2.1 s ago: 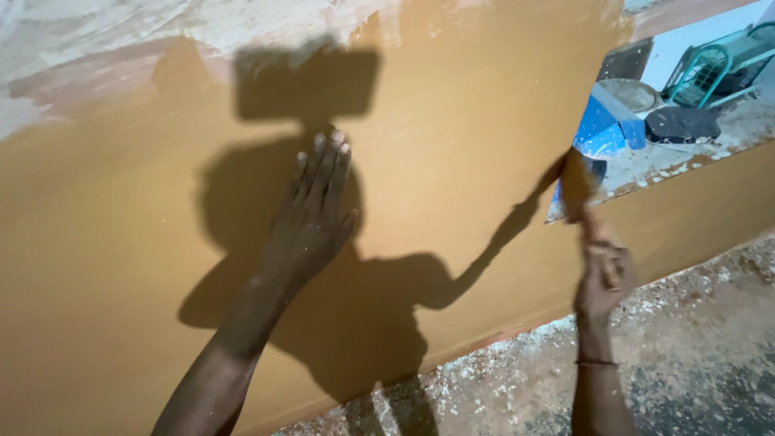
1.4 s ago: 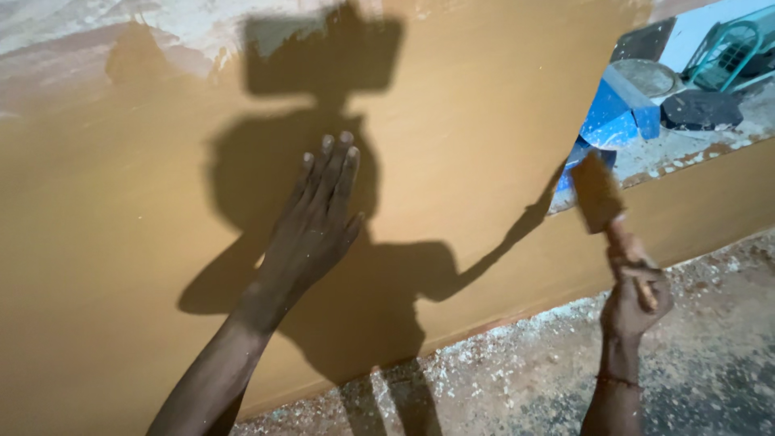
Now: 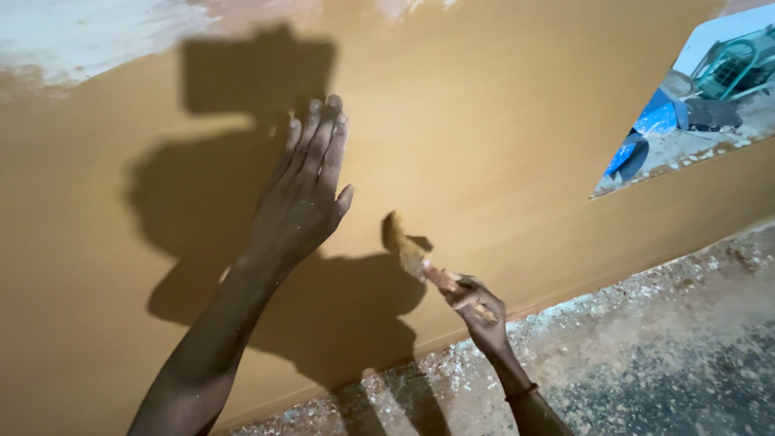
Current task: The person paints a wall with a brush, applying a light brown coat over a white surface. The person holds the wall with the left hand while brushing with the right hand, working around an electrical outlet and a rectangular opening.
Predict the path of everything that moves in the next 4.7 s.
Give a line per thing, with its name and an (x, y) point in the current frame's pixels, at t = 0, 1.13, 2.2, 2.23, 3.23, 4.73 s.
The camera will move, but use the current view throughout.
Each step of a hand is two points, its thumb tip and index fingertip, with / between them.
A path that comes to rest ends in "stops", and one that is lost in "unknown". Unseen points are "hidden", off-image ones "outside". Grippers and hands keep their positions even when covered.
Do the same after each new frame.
wooden-handled paintbrush: (425, 268) (450, 228) (599, 181) (602, 178) (486, 174) (337, 211)
left hand: (350, 187)/(338, 116) (283, 211)/(253, 141) (267, 202)/(239, 129) (266, 202)/(239, 129) (161, 142)/(65, 68) (32, 213)/outside
right hand: (456, 300)/(459, 301) (519, 274)/(509, 262) (583, 213)/(584, 223) (588, 211)/(588, 220) (482, 213)/(488, 222) (363, 261)/(360, 268)

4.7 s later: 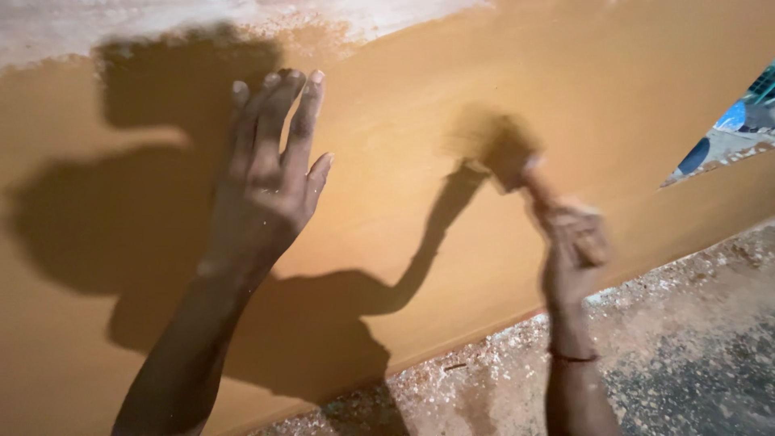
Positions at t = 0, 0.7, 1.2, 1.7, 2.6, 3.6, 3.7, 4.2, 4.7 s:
wooden-handled paintbrush: (530, 178) (670, 253) (478, 280) (616, 231) (630, 226) (518, 208) (409, 240) (574, 210) (253, 264)
left hand: (333, 158)/(317, 77) (402, 174)/(409, 105) (384, 207)/(397, 156) (395, 220)/(390, 164) (390, 227)/(384, 167) (297, 223)/(285, 159) (266, 217)/(260, 154) (119, 173)/(88, 106) (80, 169)/(33, 111)
right hand: (561, 223)/(555, 230) (683, 327)/(684, 298) (515, 317)/(509, 289) (598, 260)/(619, 247) (617, 256)/(636, 245) (520, 248)/(525, 228) (436, 284)/(432, 257) (553, 249)/(579, 236) (295, 308)/(301, 268)

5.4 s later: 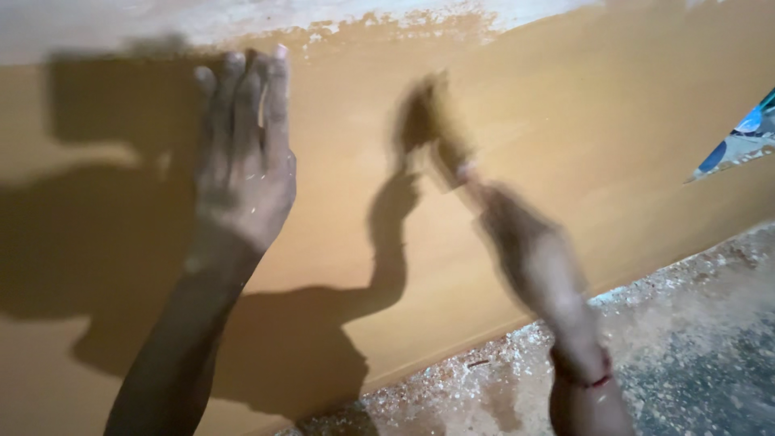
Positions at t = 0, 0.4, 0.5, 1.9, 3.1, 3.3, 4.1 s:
wooden-handled paintbrush: (465, 176) (486, 173) (552, 167) (357, 287) (552, 185) (461, 176) (495, 189)
left hand: (265, 130)/(271, 57) (266, 174)/(263, 97) (260, 177)/(262, 105) (201, 179)/(227, 106) (67, 171)/(56, 92) (56, 175)/(57, 94) (45, 204)/(34, 122)
right hand: (495, 223)/(499, 194) (512, 217)/(515, 194) (565, 210)/(574, 191) (400, 315)/(400, 286) (547, 225)/(574, 212) (465, 222)/(482, 205) (486, 224)/(514, 214)

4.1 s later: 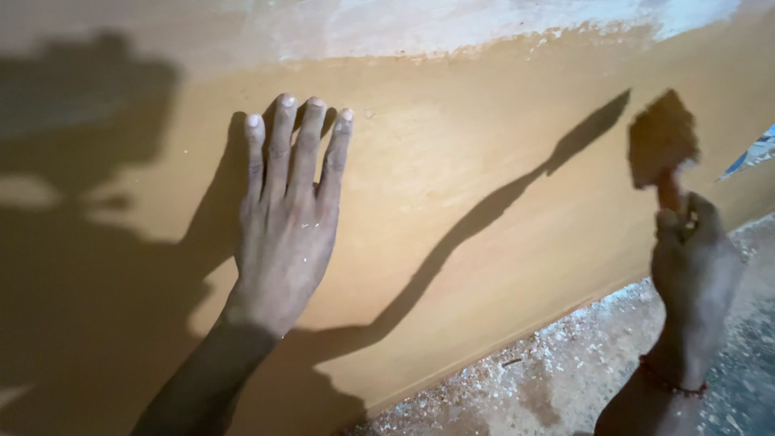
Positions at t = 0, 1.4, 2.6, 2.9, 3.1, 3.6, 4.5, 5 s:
wooden-handled paintbrush: (666, 176) (500, 260) (630, 247) (507, 268) (456, 315) (523, 260) (434, 271) (531, 260)
left hand: (303, 191)/(337, 111) (396, 224)/(419, 160) (414, 273)/(421, 216) (400, 277)/(404, 216) (387, 274)/(389, 213) (275, 297)/(257, 231) (176, 292)/(146, 227) (87, 236)/(19, 156)
right hand: (661, 207)/(683, 197) (540, 289)/(528, 269) (622, 278)/(636, 273) (530, 310)/(526, 289) (498, 341)/(488, 318) (524, 304)/(534, 286) (448, 330)/(460, 308) (532, 312)/(549, 299)

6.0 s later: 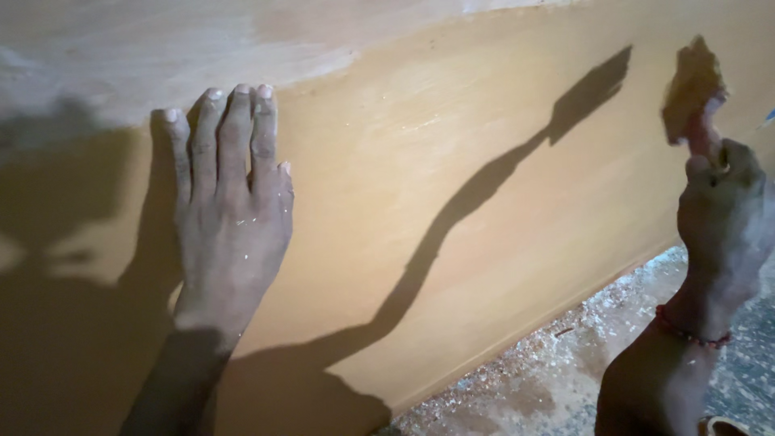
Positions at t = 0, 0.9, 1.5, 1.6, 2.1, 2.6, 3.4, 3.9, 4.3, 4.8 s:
wooden-handled paintbrush: (699, 126) (604, 217) (487, 262) (552, 247) (439, 327) (550, 267) (477, 300) (476, 291) (466, 291) (535, 254)
left hand: (279, 165)/(259, 95) (288, 259)/(262, 204) (341, 285)/(322, 239) (342, 287)/(320, 240) (356, 297)/(316, 262) (366, 313)/(324, 285) (394, 320)/(356, 293) (384, 314)/(335, 279) (383, 317)/(335, 282) (409, 309)/(371, 270)
right hand: (687, 159)/(707, 149) (598, 258)/(617, 246) (520, 305)/(511, 290) (564, 294)/(565, 281) (469, 360)/(470, 345) (547, 302)/(559, 288) (496, 335)/(496, 312) (488, 334)/(493, 311) (495, 332)/(491, 307) (542, 292)/(545, 275)

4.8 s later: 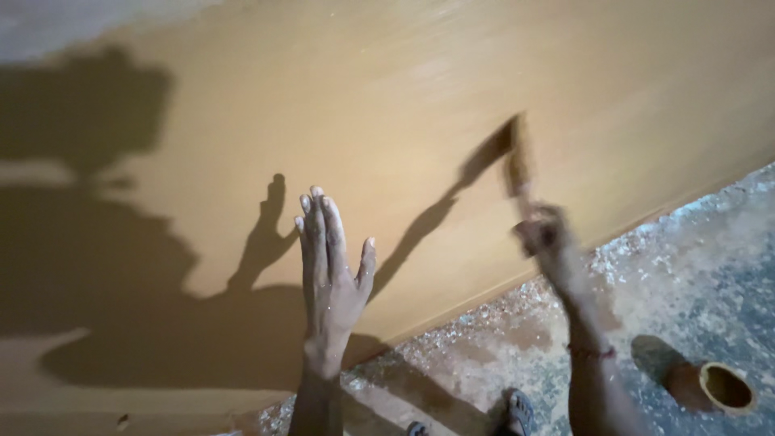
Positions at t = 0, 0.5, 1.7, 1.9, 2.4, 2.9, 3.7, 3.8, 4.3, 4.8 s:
wooden-handled paintbrush: (521, 191) (582, 167) (680, 157) (582, 194) (680, 136) (600, 173) (723, 114) (668, 151) outside (721, 131)
left hand: (370, 238)/(326, 199) (449, 201)/(418, 160) (567, 180)/(542, 137) (582, 175)/(555, 130) (610, 154)/(593, 106) (638, 137)/(625, 89) (687, 118)/(671, 62) (700, 111)/(685, 52) (698, 91)/(689, 35) (737, 74)/(725, 14)
right hand: (522, 230)/(530, 214) (595, 201)/(599, 184) (672, 183)/(681, 175) (612, 222)/(605, 209) (692, 163)/(692, 153) (643, 200)/(628, 184) (742, 142)/(741, 134) (706, 173)/(696, 161) outside (761, 149)/(746, 139)

